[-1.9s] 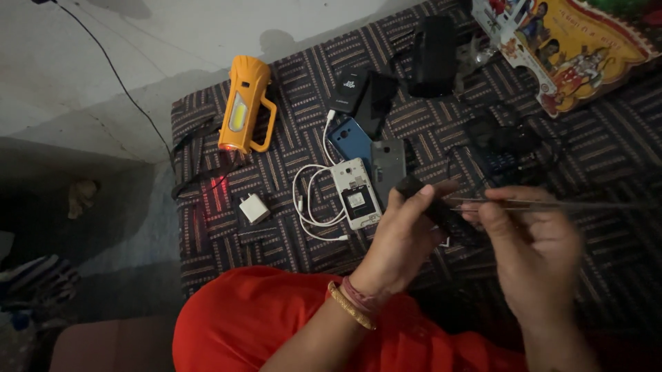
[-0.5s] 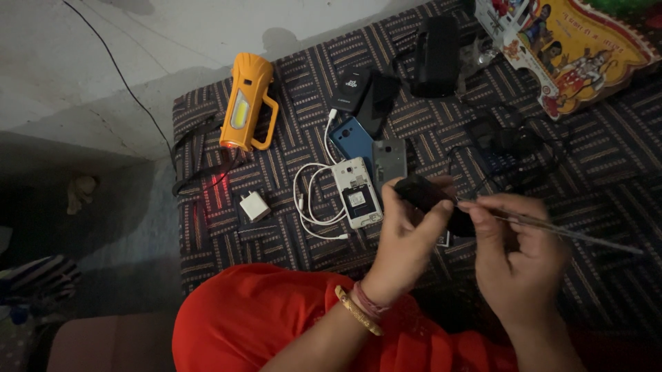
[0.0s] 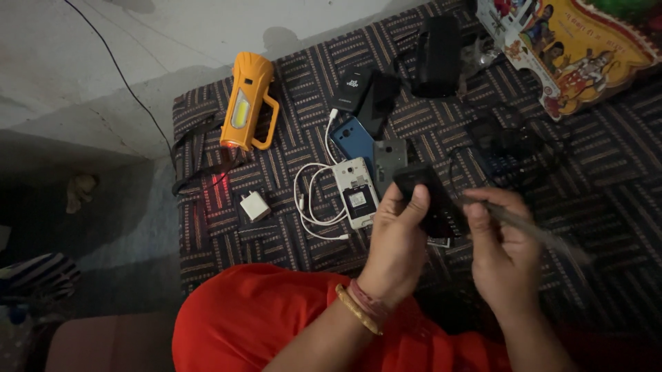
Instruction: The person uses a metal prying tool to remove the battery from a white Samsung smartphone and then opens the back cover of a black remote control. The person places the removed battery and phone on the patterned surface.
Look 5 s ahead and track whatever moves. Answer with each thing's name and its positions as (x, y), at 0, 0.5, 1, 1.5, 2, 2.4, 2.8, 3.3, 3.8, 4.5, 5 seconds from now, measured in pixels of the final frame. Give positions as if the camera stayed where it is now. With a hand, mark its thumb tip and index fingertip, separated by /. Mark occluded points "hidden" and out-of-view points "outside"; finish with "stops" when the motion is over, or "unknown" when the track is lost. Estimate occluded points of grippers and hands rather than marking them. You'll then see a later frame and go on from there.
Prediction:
black keypad phone: (432, 203) (440, 195) (445, 201) (448, 200) (445, 199) (443, 199) (443, 200) (443, 200) (441, 201) (458, 198) (442, 200)
long metal tweezers: (522, 226) (491, 236) (577, 231) (565, 236) (564, 240) (559, 255) (563, 251) (562, 240) (559, 222) (565, 224) (558, 209)
left hand: (422, 186)/(431, 180) (440, 194)/(431, 185) (432, 198)/(427, 182) (437, 199)/(424, 176) (437, 201)/(426, 177) (438, 200)/(425, 187) (438, 201)/(424, 189) (439, 201)/(426, 189) (435, 194)/(425, 184) (436, 212)/(432, 196) (424, 199)/(434, 183)
right hand: (472, 206)/(470, 197) (461, 213)/(476, 206) (537, 206)/(518, 181) (498, 213)/(495, 206) (489, 214)/(491, 208) (484, 216)/(489, 210) (487, 213)/(487, 207) (491, 210)/(487, 205) (483, 205)/(485, 191) (494, 193)/(492, 196) (487, 197)/(484, 189)

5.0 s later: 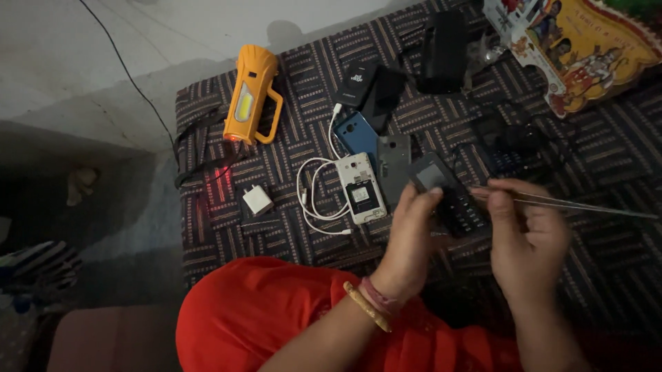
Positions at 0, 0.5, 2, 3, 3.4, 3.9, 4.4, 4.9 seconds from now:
black keypad phone: (448, 195) (452, 231) (467, 241) (472, 239) (467, 237) (466, 230) (470, 233) (475, 246)
long metal tweezers: (566, 205) (591, 210) (594, 211) (594, 187) (589, 190) (589, 203) (583, 176) (593, 174)
left hand: (430, 194)/(440, 178) (439, 190)/(473, 209) (491, 272)/(485, 245) (501, 268)/(482, 238) (505, 268)/(479, 248) (492, 245)/(486, 240) (496, 250)/(482, 240) (507, 280)/(478, 240)
right hand: (494, 192)/(491, 184) (547, 197)/(524, 180) (530, 229)/(516, 226) (528, 208)/(517, 206) (531, 209)/(516, 210) (522, 217)/(510, 215) (532, 198)/(512, 201) (527, 201)/(514, 203)

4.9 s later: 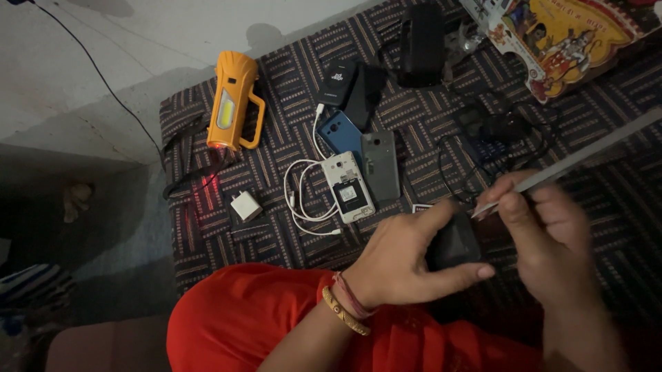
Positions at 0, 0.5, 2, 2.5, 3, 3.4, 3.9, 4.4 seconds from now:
black keypad phone: (453, 243) (458, 250) (456, 244) (455, 236) (436, 269) (424, 218) (433, 212) (440, 202)
long metal tweezers: (567, 163) (539, 169) (548, 160) (545, 165) (531, 156) (562, 166) (482, 224) (474, 237)
left hand: (485, 277)/(457, 236) (489, 281)/(452, 240) (482, 264)/(444, 222) (473, 244)/(475, 244) (438, 209)/(470, 252) (410, 181)/(436, 193) (416, 190)/(432, 179) (449, 211)/(431, 169)
right hand: (504, 195)/(493, 196) (488, 200)/(475, 208) (496, 198)/(484, 202) (493, 192)/(480, 200) (496, 197)/(481, 209) (505, 182)/(491, 178) (446, 204)/(443, 183) (449, 215)/(456, 182)

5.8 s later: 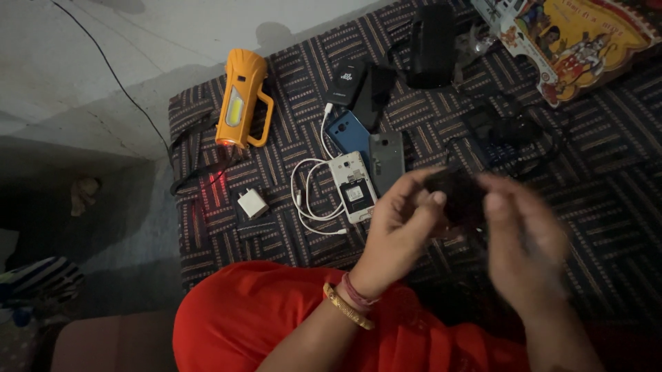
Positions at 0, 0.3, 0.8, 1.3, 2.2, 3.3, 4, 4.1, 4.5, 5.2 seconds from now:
black keypad phone: (458, 199) (496, 221) (458, 214) (430, 222) (437, 222) (436, 204) (445, 221) (448, 221) (451, 237) (442, 241)
long metal tweezers: (533, 248) (556, 224) (553, 207) (567, 209) (561, 239) (550, 231) (590, 189) (589, 193) (578, 222) (564, 237)
left hand: (449, 199)/(451, 176) (473, 230)/(470, 178) (446, 194)/(446, 181) (421, 181)/(450, 183) (427, 187)/(448, 186) (423, 187)/(428, 187) (451, 203)/(462, 199) (451, 208)/(465, 199) (447, 207)/(457, 208) (430, 194)/(454, 204)
right hand: (486, 194)/(473, 181) (510, 182)/(477, 186) (515, 183)/(504, 166) (528, 198)/(511, 192) (502, 213)/(505, 203) (487, 201)/(487, 195) (558, 179)/(536, 179) (557, 184)/(533, 181) (527, 212)/(520, 204) (505, 223)/(503, 211)

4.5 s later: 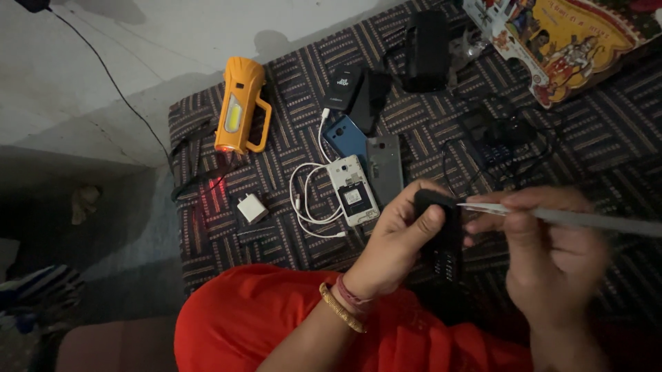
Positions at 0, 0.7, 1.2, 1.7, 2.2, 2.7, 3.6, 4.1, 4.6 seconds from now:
black keypad phone: (442, 236) (433, 240) (424, 236) (420, 237) (418, 232) (414, 228) (414, 221) (416, 223) (417, 217)
long metal tweezers: (561, 217) (547, 231) (527, 276) (512, 248) (505, 212) (529, 205) (513, 228) (503, 230) (501, 214)
left hand: (437, 207)/(448, 207) (421, 195)/(445, 203) (413, 188)/(424, 202) (418, 187)/(423, 201) (392, 181)/(402, 186) (376, 181)/(400, 185) (384, 178)/(397, 184) (388, 176)/(405, 179) (411, 185)/(398, 181)
right hand: (513, 209)/(506, 201) (491, 220)/(490, 208) (462, 223)/(469, 213) (444, 223)/(445, 210) (451, 208)/(450, 205) (468, 207)/(464, 188) (440, 224)/(435, 219) (437, 218)/(432, 212) (441, 212)/(434, 207)

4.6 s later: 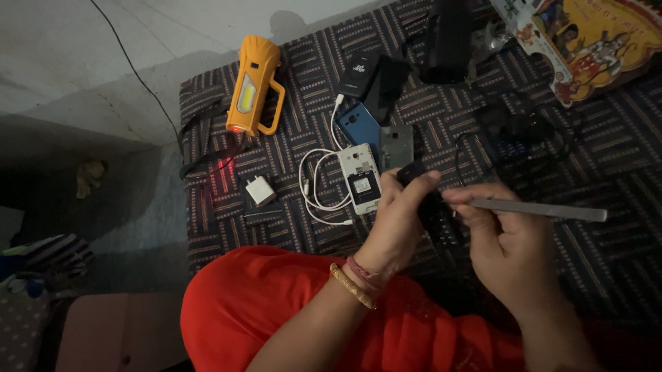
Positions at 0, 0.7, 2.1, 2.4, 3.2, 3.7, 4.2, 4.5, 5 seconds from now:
black keypad phone: (432, 207) (441, 197) (442, 202) (439, 199) (426, 172) (419, 171) (412, 173) (406, 177) (429, 178)
long metal tweezers: (524, 208) (539, 196) (503, 213) (519, 206) (547, 190) (557, 209) (552, 219) (548, 211) (519, 178)
left hand: (430, 173)/(415, 169) (445, 186)/(425, 164) (449, 187)/(423, 173) (448, 185)/(425, 171) (412, 163)/(400, 134) (414, 170)/(385, 131) (406, 170)/(386, 151) (398, 166)/(385, 159) (424, 169)/(405, 152)
right hand: (461, 202)/(453, 197) (472, 191)/(465, 186) (475, 195)/(466, 191) (473, 196)/(468, 192) (519, 199)/(504, 191) (503, 201)/(503, 191) (480, 197)/(485, 188) (468, 197)/(468, 188) (449, 203)/(438, 204)

